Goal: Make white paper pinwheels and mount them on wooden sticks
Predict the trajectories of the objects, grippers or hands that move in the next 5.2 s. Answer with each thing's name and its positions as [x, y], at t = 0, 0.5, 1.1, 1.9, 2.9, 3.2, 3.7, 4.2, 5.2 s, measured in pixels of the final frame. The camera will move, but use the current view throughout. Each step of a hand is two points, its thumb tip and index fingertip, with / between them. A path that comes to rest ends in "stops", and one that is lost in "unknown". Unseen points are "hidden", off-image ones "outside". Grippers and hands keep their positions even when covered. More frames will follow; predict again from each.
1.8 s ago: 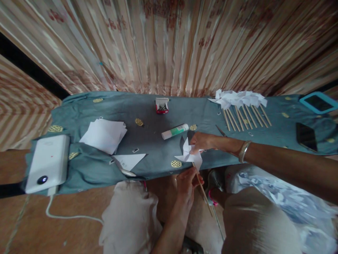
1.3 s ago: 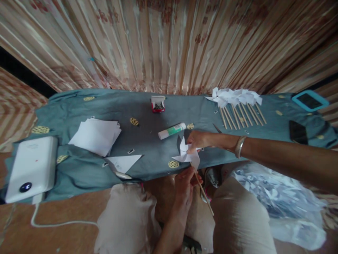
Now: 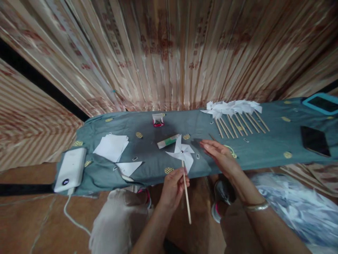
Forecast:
white paper pinwheel: [182, 152] [194, 157] [192, 162] [192, 163] [192, 164] [191, 163] [191, 164] [191, 164] [188, 159]
small metal thumbtack: [182, 151] [194, 157] [192, 162] hidden hidden hidden hidden hidden [188, 159]
left hand: [186, 168]/[187, 172] [196, 172]/[195, 177] [194, 175]/[194, 178] [193, 175]/[193, 179] [194, 175]/[195, 182] [193, 174]/[194, 183] [192, 174]/[193, 183] [192, 173]/[193, 183] [190, 171]/[192, 178]
right hand: [204, 146]/[202, 143] [208, 143]/[205, 140] [194, 157]/[196, 154] [193, 163]/[196, 159] [193, 163]/[198, 158] [193, 164]/[197, 158] [192, 165]/[197, 158] [192, 165]/[197, 158] [190, 155]/[194, 151]

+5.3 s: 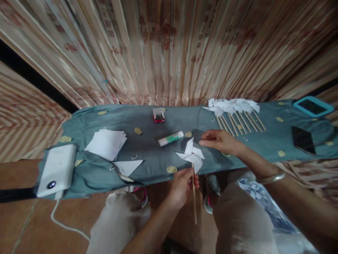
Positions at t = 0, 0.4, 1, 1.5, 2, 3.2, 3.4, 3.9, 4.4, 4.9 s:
white paper pinwheel: [192, 154] [189, 124] [198, 124] [198, 126] [206, 132] [204, 128] [205, 129] [202, 128] [205, 131] [203, 128]
wooden stick: [194, 191] [192, 158] [198, 153] [196, 154] [199, 162] [199, 157] stops
small metal thumbtack: [192, 154] [189, 123] [198, 123] [199, 125] [206, 131] [203, 128] [204, 128] [202, 128] [205, 130] [203, 128]
left hand: [196, 168]/[196, 174] [194, 139]/[194, 143] [201, 148]/[198, 149] [201, 153]/[196, 152] [205, 158]/[200, 157] [204, 155]/[200, 154] stops
right hand: [198, 144]/[201, 142] [201, 156]/[200, 163] [195, 161]/[196, 167] [218, 139]/[210, 147] [219, 134]/[215, 134] [214, 141]/[210, 146] [211, 142]/[208, 148] [225, 136]/[221, 141] [222, 136]/[222, 137] [217, 140]/[215, 142]

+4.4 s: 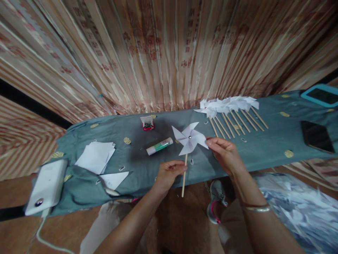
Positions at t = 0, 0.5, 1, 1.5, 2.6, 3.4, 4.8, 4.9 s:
right hand: [206, 142]/[208, 144] [200, 148]/[201, 150] [193, 152]/[194, 154] [212, 139]/[210, 144] [202, 144]/[203, 144] [197, 148]/[198, 149] [202, 140]/[196, 139] [202, 140]/[198, 140]

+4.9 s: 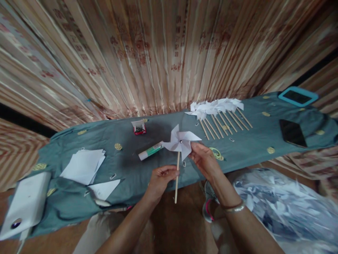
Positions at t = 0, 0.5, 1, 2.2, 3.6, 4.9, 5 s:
white paper pinwheel: [181, 141] [184, 142] [184, 145] [180, 152] [168, 161] [168, 149] [168, 149]
wooden stick: [177, 174] [177, 173] [174, 174] hidden [165, 161] stops
small metal thumbtack: [181, 141] [185, 143] hidden hidden hidden [170, 150] [170, 149]
left hand: [181, 172]/[179, 170] [184, 171]/[179, 169] [179, 173]/[176, 171] [163, 161]/[166, 157] [169, 164]/[169, 161] [169, 150]/[169, 150] [170, 150]/[170, 149]
right hand: [192, 144]/[188, 144] [191, 143]/[186, 143] [185, 146]/[184, 144] [180, 153]/[181, 154] [169, 162]/[169, 163] [174, 152]/[172, 150] [174, 151]/[172, 149]

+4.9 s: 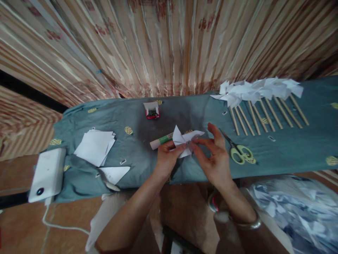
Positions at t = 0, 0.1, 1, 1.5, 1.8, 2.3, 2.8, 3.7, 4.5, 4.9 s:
small metal thumbtack: [189, 143] [189, 142] [186, 143] [187, 144] [187, 144] [203, 141] hidden hidden hidden hidden
left hand: [188, 144]/[188, 143] [189, 144]/[189, 142] [190, 144]/[189, 140] [189, 145]/[189, 141] [188, 145]/[188, 142] [183, 140]/[181, 140] [187, 144]/[186, 142] [189, 149]/[188, 146] stops
right hand: [194, 147]/[192, 143] [194, 146]/[192, 142] [188, 144]/[191, 146] [188, 146]/[191, 149] [188, 146]/[192, 148] [203, 144]/[204, 146] [203, 139]/[200, 138] [192, 149]/[191, 150] [193, 147]/[193, 155] [191, 149]/[191, 150]

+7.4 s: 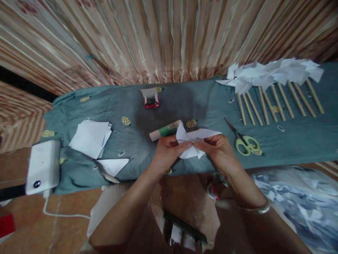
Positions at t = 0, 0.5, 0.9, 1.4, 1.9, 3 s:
white paper pinwheel: [192, 142] [177, 132] [162, 128] [167, 131] [169, 131] [174, 133]
small metal thumbtack: hidden hidden [197, 135] [195, 140] [192, 146] [191, 146]
left hand: [194, 144]/[192, 143] [178, 134]/[176, 135] [165, 131]/[163, 130] [168, 133]/[166, 132] [170, 133]/[168, 132] [175, 135]/[174, 134]
right hand: [193, 144]/[191, 142] [213, 131]/[210, 133] [211, 141]/[209, 140] [199, 136]/[195, 138] [196, 146]/[194, 146] [194, 146]/[190, 147]

